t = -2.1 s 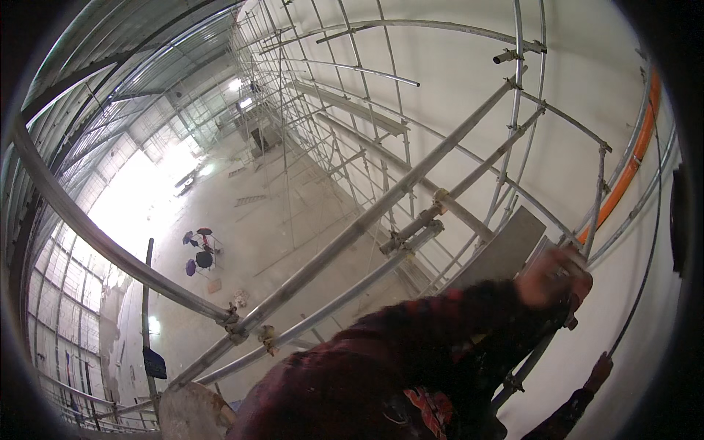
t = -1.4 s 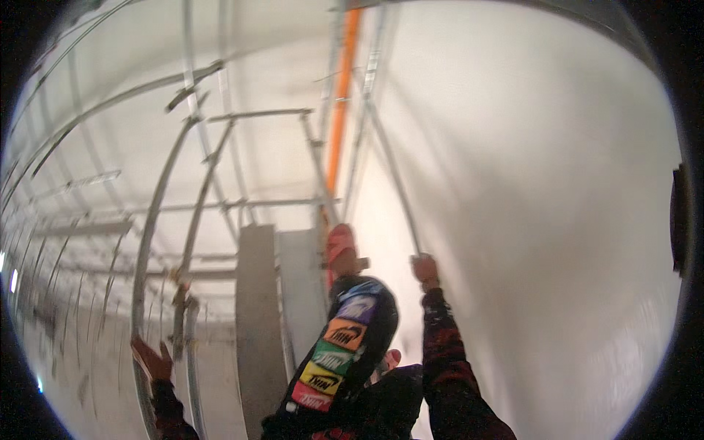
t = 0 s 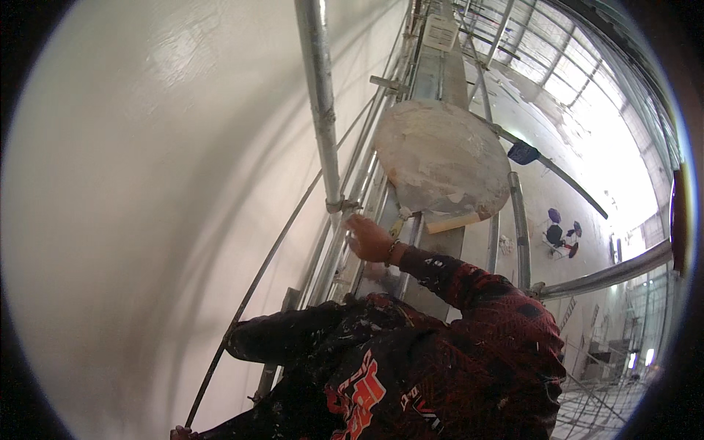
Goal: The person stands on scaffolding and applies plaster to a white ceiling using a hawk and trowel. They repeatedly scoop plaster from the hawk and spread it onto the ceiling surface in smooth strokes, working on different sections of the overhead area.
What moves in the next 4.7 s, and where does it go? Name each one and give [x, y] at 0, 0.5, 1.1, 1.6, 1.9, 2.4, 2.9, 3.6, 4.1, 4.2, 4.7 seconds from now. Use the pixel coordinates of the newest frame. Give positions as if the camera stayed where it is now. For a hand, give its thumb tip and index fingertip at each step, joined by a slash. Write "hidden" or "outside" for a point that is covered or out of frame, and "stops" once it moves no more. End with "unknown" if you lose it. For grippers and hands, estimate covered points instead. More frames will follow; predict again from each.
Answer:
metal putty knife: [407, 205] [407, 205] [403, 201] [356, 192] [321, 206] [319, 214] [340, 228] [312, 231] [321, 220] [323, 211] [324, 210]
wide scraper with wooden grip: [449, 214] [442, 219] [449, 221] [446, 138] [405, 178] [415, 169] [453, 168] [378, 216] [411, 160] [434, 149] [429, 158]
left hand: [202, 439]/[192, 433] [186, 421]/[181, 420] [395, 231]/[379, 219] [351, 238]/[337, 225] [319, 255]/[306, 244] [314, 260]/[301, 247] [335, 260]/[328, 254] [319, 260]/[311, 258] [316, 263]/[307, 255] [316, 262]/[306, 252] [315, 261]/[308, 259]
right hand: [350, 240]/[345, 225] [432, 242]/[436, 235] [448, 229]/[447, 225] [451, 149]/[449, 132] [421, 188]/[416, 179] [429, 178]/[423, 168] [464, 171]/[462, 166] [389, 222]/[373, 205] [420, 170]/[407, 154] [444, 158]/[428, 143] [446, 174]/[439, 169]

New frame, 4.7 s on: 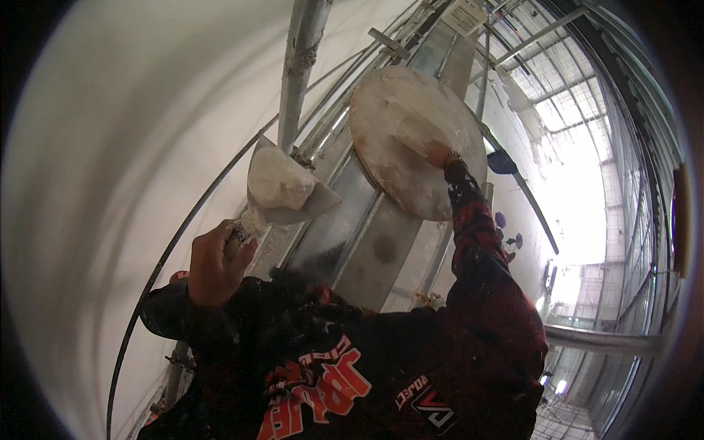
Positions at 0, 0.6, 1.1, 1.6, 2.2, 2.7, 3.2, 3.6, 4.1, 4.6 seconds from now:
metal putty knife: [280, 192] [238, 189] [162, 204] [90, 197] [97, 211] [111, 286] [93, 343] [86, 345] [98, 355] [95, 347]
wide scraper with wooden grip: [418, 136] [395, 124] [229, 163] [219, 168] [124, 256] [94, 258] [85, 197] [50, 212] [63, 220] [145, 210]
left hand: [255, 241]/[246, 233] [220, 246]/[210, 235] [165, 278]/[156, 265] [124, 248]/[108, 242] [132, 254]/[100, 259] [102, 322]/[95, 318] [101, 373]/[97, 375] [105, 376]/[98, 378] [124, 389]/[117, 393] [120, 372]/[117, 378]
right hand: [430, 159]/[423, 151] [377, 152]/[380, 146] [224, 181]/[195, 160] [245, 148]/[234, 152] [133, 218]/[130, 226] [101, 226]/[109, 234] [93, 192]/[95, 184] [45, 202]/[53, 184] [57, 210]/[65, 201] [168, 203]/[156, 198]

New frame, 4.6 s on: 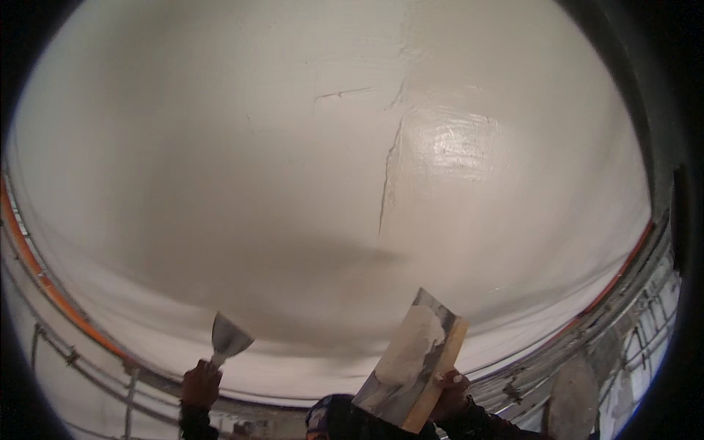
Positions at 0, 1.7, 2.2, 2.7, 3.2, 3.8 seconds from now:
metal putty knife: [227, 341] [188, 66] [188, 120] [173, 43] [172, 78] [191, 83]
wide scraper with wooden grip: [412, 363] [404, 358] [403, 363] [399, 369] stops
left hand: [221, 375]/[209, 370] [193, 110]/[198, 131] [182, 161]/[189, 180] [171, 88]/[179, 111] [181, 144]/[176, 151] [193, 133]/[193, 153]
right hand: [442, 380]/[421, 363] [426, 378]/[406, 354] [428, 373]/[403, 357] [426, 382]/[398, 361] [424, 380]/[398, 364] [423, 381]/[399, 367]

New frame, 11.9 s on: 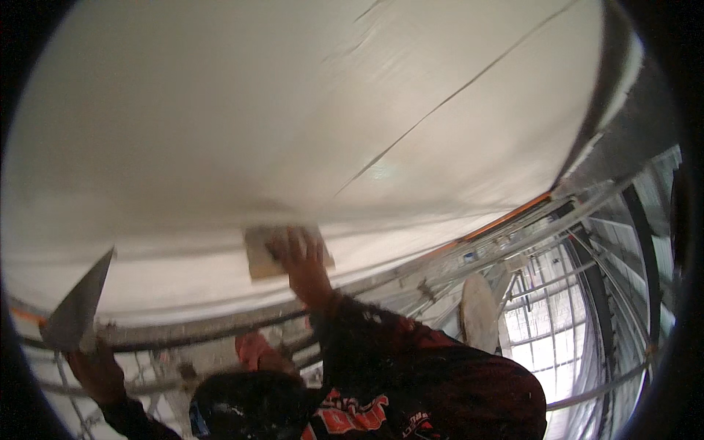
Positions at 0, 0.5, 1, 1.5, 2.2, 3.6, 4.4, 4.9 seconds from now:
metal putty knife: [79, 311] [73, 308] [66, 304] [41, 265] [320, 320] [365, 312] [150, 261] [150, 262]
wide scraper with wooden grip: [286, 251] hidden hidden [285, 224] [448, 280] [385, 298] [412, 290] [623, 109]

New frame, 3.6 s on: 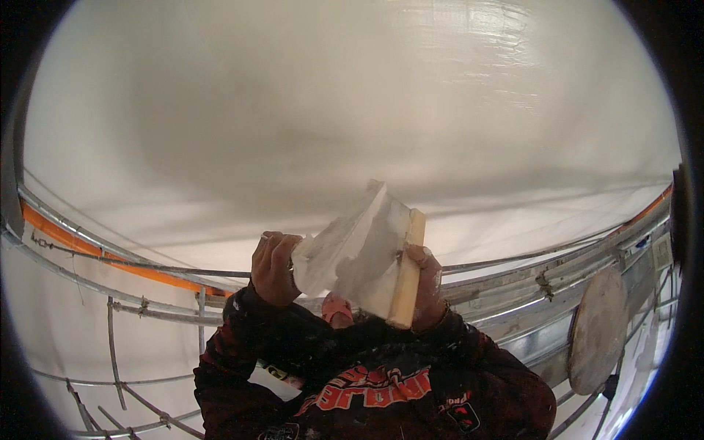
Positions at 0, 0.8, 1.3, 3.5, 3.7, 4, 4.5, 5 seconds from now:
metal putty knife: [324, 255] [251, 225] [271, 231] hidden [262, 242] [257, 243] [262, 239] [264, 252]
wide scraper with wooden grip: [380, 258] [373, 249] outside hidden hidden hidden hidden outside
left hand: [311, 258]/[296, 240] [250, 235]/[242, 227] [259, 255]/[253, 252] unknown
right hand: [415, 242]/[385, 241] [416, 257]/[385, 239] [345, 19]/outside unknown

